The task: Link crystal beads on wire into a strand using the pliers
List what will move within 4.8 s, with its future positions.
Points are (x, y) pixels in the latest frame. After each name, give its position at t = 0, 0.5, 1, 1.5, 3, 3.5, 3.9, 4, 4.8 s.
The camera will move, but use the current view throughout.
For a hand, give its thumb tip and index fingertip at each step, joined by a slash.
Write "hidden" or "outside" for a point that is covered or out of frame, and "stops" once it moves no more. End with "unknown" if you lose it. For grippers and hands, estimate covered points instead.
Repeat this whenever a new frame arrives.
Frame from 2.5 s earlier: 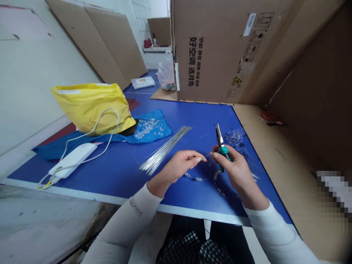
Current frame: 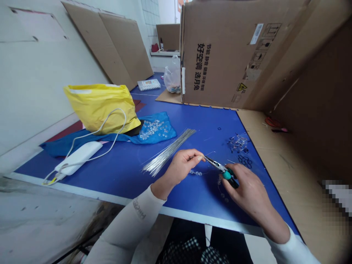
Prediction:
green-handled needle-nose pliers: (225, 172) (227, 174) (228, 176) (229, 176) (230, 178) (236, 180) (231, 159) stops
thin wire with crystal beads: (199, 170) (198, 171) (199, 172) (199, 173) (200, 173) (199, 172) (202, 175) (202, 175) (206, 172)
left hand: (203, 157)/(204, 161) (203, 157)/(205, 162) (203, 158)/(205, 163) (203, 159)/(205, 164) (205, 160)/(206, 165) (204, 158)/(207, 162) (207, 162)/(211, 165) (207, 162)/(211, 165) (210, 167)/(212, 167)
right hand: (223, 177)/(224, 171) (224, 179)/(225, 174) (224, 180)/(226, 175) (226, 180)/(225, 173) (226, 183)/(227, 178) (233, 185)/(231, 177) (223, 164)/(220, 158) (220, 163)/(219, 159) (220, 162)/(219, 161)

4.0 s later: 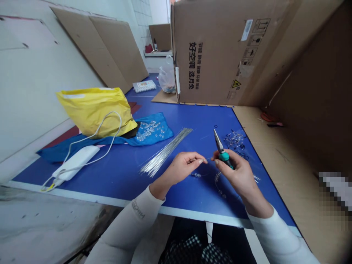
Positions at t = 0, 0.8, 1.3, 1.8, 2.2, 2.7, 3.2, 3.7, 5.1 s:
green-handled needle-nose pliers: (223, 155) (224, 155) (223, 155) (226, 169) (219, 174) (220, 172) (223, 171) (225, 172) (226, 177)
thin wire with crystal beads: (199, 173) (202, 170) (202, 170) (198, 165) (198, 154) (198, 156) (199, 164) (200, 166) (198, 168)
left hand: (203, 160)/(207, 163) (206, 165)/(208, 165) (205, 163)/(207, 165) (199, 155)/(200, 157) (195, 155)/(196, 155) (197, 155)/(198, 156) (199, 155)/(200, 159) (200, 157)/(201, 161) (201, 159)/(202, 164)
right hand: (215, 160)/(214, 156) (215, 159)/(215, 158) (214, 160)/(214, 159) (222, 172)/(219, 165) (217, 178)/(214, 171) (220, 177)/(217, 168) (222, 177)/(219, 167) (226, 177)/(222, 167) (226, 180)/(223, 173)

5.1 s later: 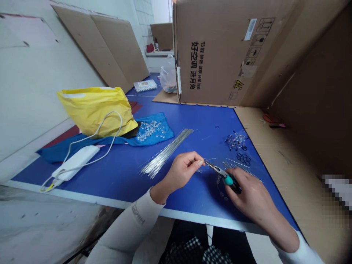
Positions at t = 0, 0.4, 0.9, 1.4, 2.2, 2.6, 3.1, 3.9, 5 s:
green-handled needle-nose pliers: (228, 179) (235, 181) (245, 184) (264, 180) (281, 176) (283, 177) (292, 180) stops
thin wire with crystal beads: (200, 169) (200, 167) (199, 166) (199, 167) (200, 167) (201, 168) (204, 173) (202, 172) (203, 162)
left hand: (203, 160)/(203, 166) (201, 157)/(203, 160) (202, 158)/(203, 160) (201, 155)/(201, 158) (198, 153)/(200, 157) (198, 154)/(200, 158) (203, 159)/(203, 165) (202, 157)/(203, 163) (210, 179)/(211, 181)
right hand: (228, 182)/(225, 175) (232, 185)/(229, 175) (240, 188)/(238, 178) (258, 183)/(259, 176) (275, 177)/(282, 177) (275, 176)/(281, 174) (221, 161)/(216, 155) (229, 158)/(224, 158) (239, 159)/(235, 158)

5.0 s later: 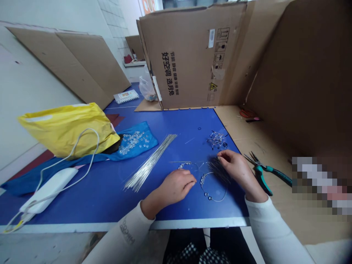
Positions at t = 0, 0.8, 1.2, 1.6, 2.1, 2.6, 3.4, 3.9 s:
thin wire with crystal beads: (186, 166) (195, 175) (189, 171) (196, 173) (194, 172) (196, 174) (197, 171) (197, 172)
left hand: (194, 182)/(196, 184) (197, 166)/(200, 167) (214, 160)/(214, 164) (205, 154)/(205, 156) (195, 154)/(196, 155) (202, 163)/(203, 164) (197, 164)/(199, 166) (195, 164)/(197, 166)
right hand: (219, 157)/(217, 157) (216, 150)/(217, 151) (213, 152)/(213, 155) (224, 146)/(222, 149) (219, 153)/(215, 152) (209, 156)/(203, 154) (206, 161)/(203, 163) (206, 161)/(203, 163)

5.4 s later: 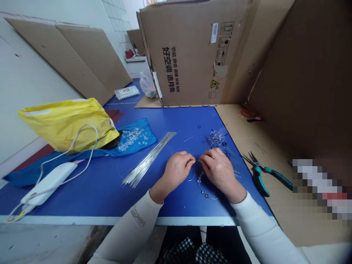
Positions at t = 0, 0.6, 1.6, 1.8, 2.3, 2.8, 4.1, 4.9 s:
left hand: (193, 160)/(195, 163) (193, 159)/(195, 161) (197, 156)/(197, 155) (197, 157)/(197, 157) (198, 160)/(199, 161) (195, 160)/(196, 163) stops

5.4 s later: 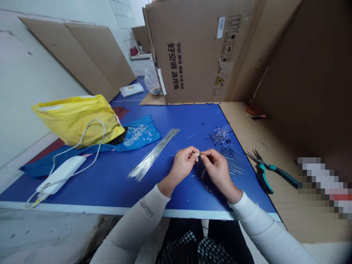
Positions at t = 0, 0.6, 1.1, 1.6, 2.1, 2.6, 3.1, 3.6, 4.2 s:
green-handled needle-nose pliers: (264, 168) (264, 168) (264, 168) (264, 168) (263, 167) (270, 165) (234, 172) (226, 172) (228, 176)
left hand: (198, 154)/(199, 157) (200, 154)/(200, 156) (200, 154)/(200, 156) (199, 152)/(198, 154) (196, 149)/(195, 151) (196, 149)/(194, 151) (199, 153)/(197, 154) (201, 156)/(199, 158) (201, 155)/(199, 157)
right hand: (201, 155)/(200, 156) (201, 154)/(202, 154) (202, 153)/(202, 153) (246, 169)/(246, 161) (258, 173)/(263, 164) (266, 171)/(265, 160) (236, 176)/(233, 167) (233, 175)/(224, 166) (229, 178)/(226, 168)

